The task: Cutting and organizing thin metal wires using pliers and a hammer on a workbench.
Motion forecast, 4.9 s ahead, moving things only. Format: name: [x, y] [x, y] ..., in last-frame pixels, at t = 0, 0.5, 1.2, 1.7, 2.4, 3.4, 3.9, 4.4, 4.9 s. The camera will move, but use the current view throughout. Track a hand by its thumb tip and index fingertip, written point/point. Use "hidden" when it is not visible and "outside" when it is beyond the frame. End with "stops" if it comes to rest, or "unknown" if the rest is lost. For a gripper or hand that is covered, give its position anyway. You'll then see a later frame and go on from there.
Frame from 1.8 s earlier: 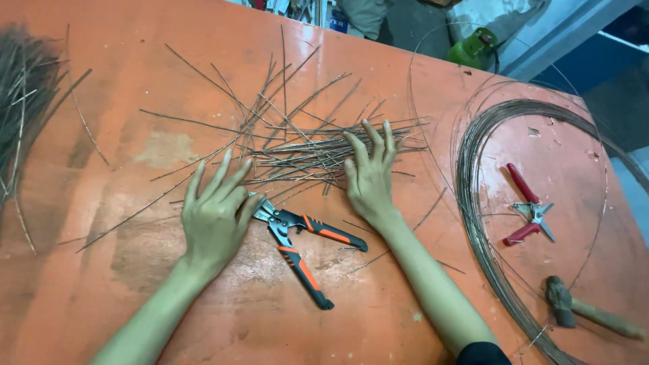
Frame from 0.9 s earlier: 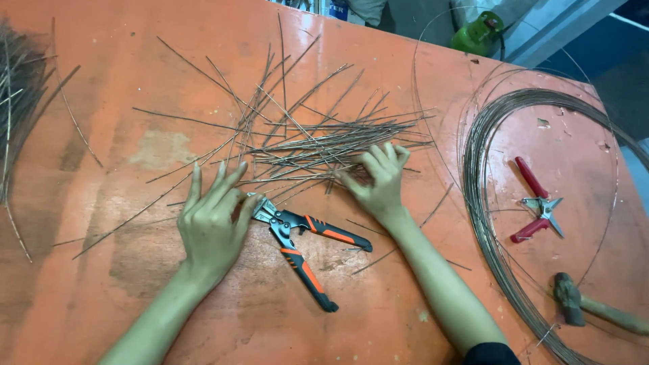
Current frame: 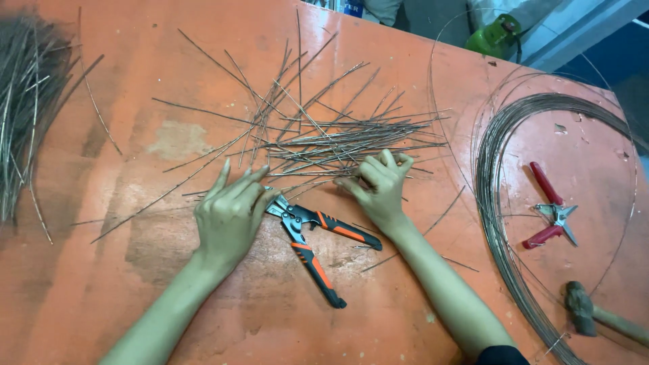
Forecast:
long thin metal wire: [193, 208] [184, 202] [185, 201] [196, 211] [177, 214] [188, 220] [187, 220] [186, 222] [174, 230]
left hand: [281, 189]/[265, 196] [272, 183]/[253, 190] [266, 187]/[250, 188] [285, 191]/[265, 195] [268, 191]/[262, 190] [288, 193]/[267, 197] [288, 191]/[264, 196] [287, 191]/[264, 197] [281, 194]/[265, 195]
right hand: [336, 177]/[359, 182] [329, 179]/[348, 180] [348, 174]/[367, 173] [342, 173]/[360, 148] [349, 159]/[376, 134] [326, 189]/[370, 119] [328, 191]/[368, 119] [327, 190]/[366, 121] [314, 219]/[343, 159]

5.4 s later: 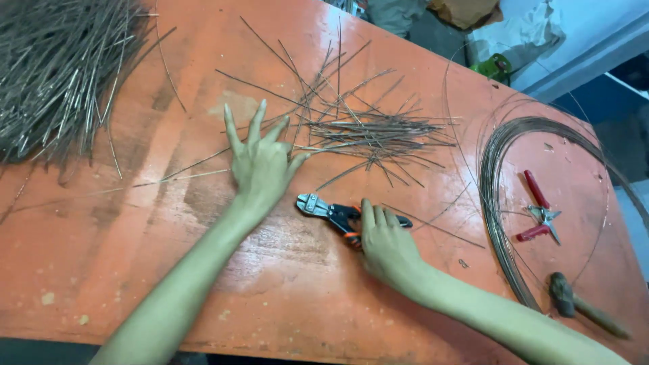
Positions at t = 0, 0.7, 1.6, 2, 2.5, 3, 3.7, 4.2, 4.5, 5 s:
orange and black wire cutters: [345, 217] [385, 174] [362, 179] [358, 187] [354, 195] [356, 202] stops
long thin metal wire: [208, 173] [210, 167] [224, 164] [231, 163] [228, 156] [252, 176] [236, 151] [275, 163] [269, 159] [269, 155]
left hand: [309, 155]/[292, 151] [311, 146]/[295, 143] [329, 136]/[312, 143] [328, 142]/[310, 143] [316, 136]/[304, 140] [371, 175]/[358, 177] [325, 153]/[309, 152] [370, 173]/[347, 179] [351, 155]/[331, 161] [348, 152]/[327, 158]
right hand: [364, 253]/[365, 203] [365, 224]/[363, 180] [354, 209]/[355, 206] [360, 216]/[357, 216] [363, 224]/[377, 191] [386, 182]/[384, 162] [452, 166]/[453, 153] [380, 172]/[394, 175] [381, 155]/[397, 154] [388, 147]/[408, 152]

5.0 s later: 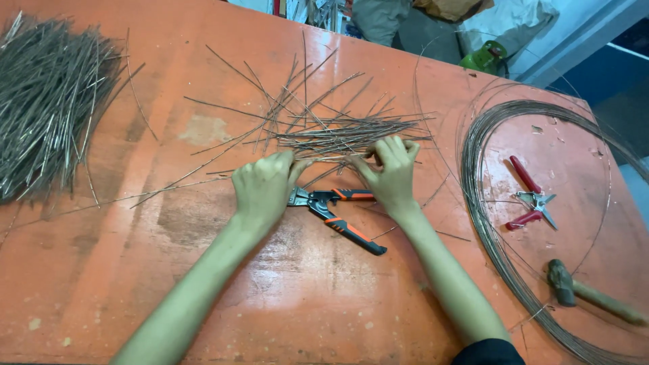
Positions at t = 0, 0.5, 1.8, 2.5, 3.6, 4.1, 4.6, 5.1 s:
long thin metal wire: [228, 177] [214, 174] [215, 188] stops
left hand: [304, 165]/[285, 173] [292, 160]/[274, 169] [293, 173]/[279, 179] [298, 170]/[280, 177] [300, 172]/[278, 182] [299, 173]/[278, 183] [295, 174]/[271, 187] [290, 176]/[270, 185]
right hand: [347, 155]/[367, 158] [349, 150]/[372, 157] [319, 173]/[348, 111] [323, 172]/[350, 112] [323, 170]/[349, 113] [322, 170]/[357, 110] stops

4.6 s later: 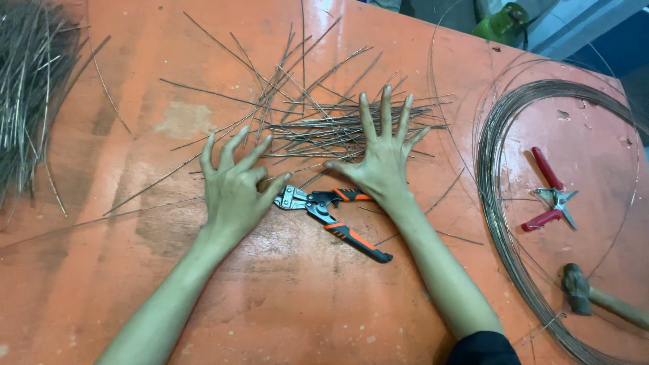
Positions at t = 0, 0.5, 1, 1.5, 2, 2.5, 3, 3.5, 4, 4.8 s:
orange and black wire cutters: [329, 211] [329, 211] [329, 211] [329, 211] [329, 211] [332, 195] [348, 197] [344, 196] [348, 194] [353, 187]
long thin metal wire: [199, 198] [200, 196] [200, 196] [195, 200] [183, 200] [174, 198] [173, 198] [184, 195] [191, 191] [172, 185]
left hand: [291, 174]/[263, 187] [285, 175]/[263, 186] [283, 174]/[266, 181] [286, 174]/[270, 181] [285, 170]/[273, 171] [272, 163]/[258, 162] [275, 162]/[261, 162] [286, 159]/[270, 163] [290, 152]/[278, 159] [273, 139]/[262, 144]
right hand: [321, 168]/[360, 97] [321, 167]/[361, 97] [322, 165]/[358, 98] [322, 160]/[356, 97] [320, 235]/[328, 175] [364, 206]/[356, 183] [356, 242]/[339, 178] [343, 226]/[343, 220] [350, 225]/[350, 218] [351, 228]/[358, 224]

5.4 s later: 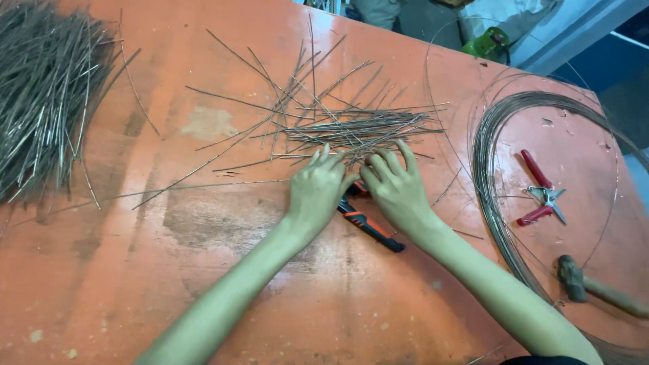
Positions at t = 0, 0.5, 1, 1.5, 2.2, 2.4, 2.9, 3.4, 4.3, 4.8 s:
long thin metal wire: [253, 182] [307, 141] [240, 158] [229, 165] [267, 150] [267, 149] [268, 156] [222, 158] [236, 180] [228, 175]
left hand: [361, 177]/[343, 175] [306, 140]/[299, 139] [302, 153]/[303, 153] [300, 153]/[300, 138] [343, 149]/[334, 153] [341, 143]/[329, 149] [340, 147]/[323, 157] [300, 148]/[290, 152] [311, 158]/[296, 160] [305, 155]/[292, 156]
right hand: [363, 172]/[364, 168] [436, 140]/[440, 136] [339, 154]/[358, 142] [350, 139]/[371, 142] [352, 147]/[377, 154] [352, 145]/[379, 149] [357, 147]/[385, 152] [389, 129]/[415, 134] [323, 150]/[347, 93] [324, 156]/[356, 89]

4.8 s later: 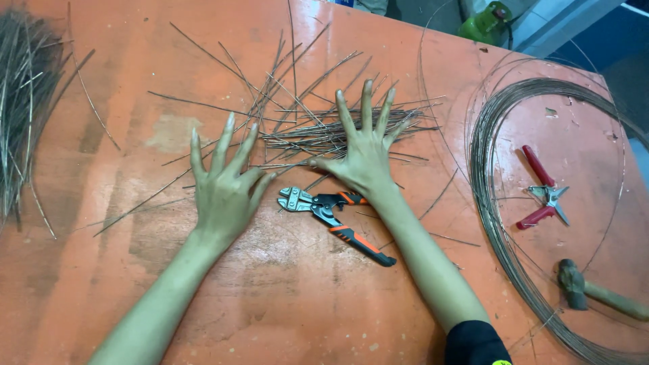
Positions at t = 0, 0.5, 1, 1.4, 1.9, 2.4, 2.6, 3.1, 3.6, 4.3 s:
right hand: [303, 168]/[335, 92] [303, 163]/[329, 96] [303, 158]/[332, 112] [299, 170]/[332, 94] [299, 170]/[331, 94] [298, 170]/[332, 94] [298, 171]/[333, 93] [300, 171]/[333, 94] [301, 168]/[332, 96] [350, 260]/[353, 199]

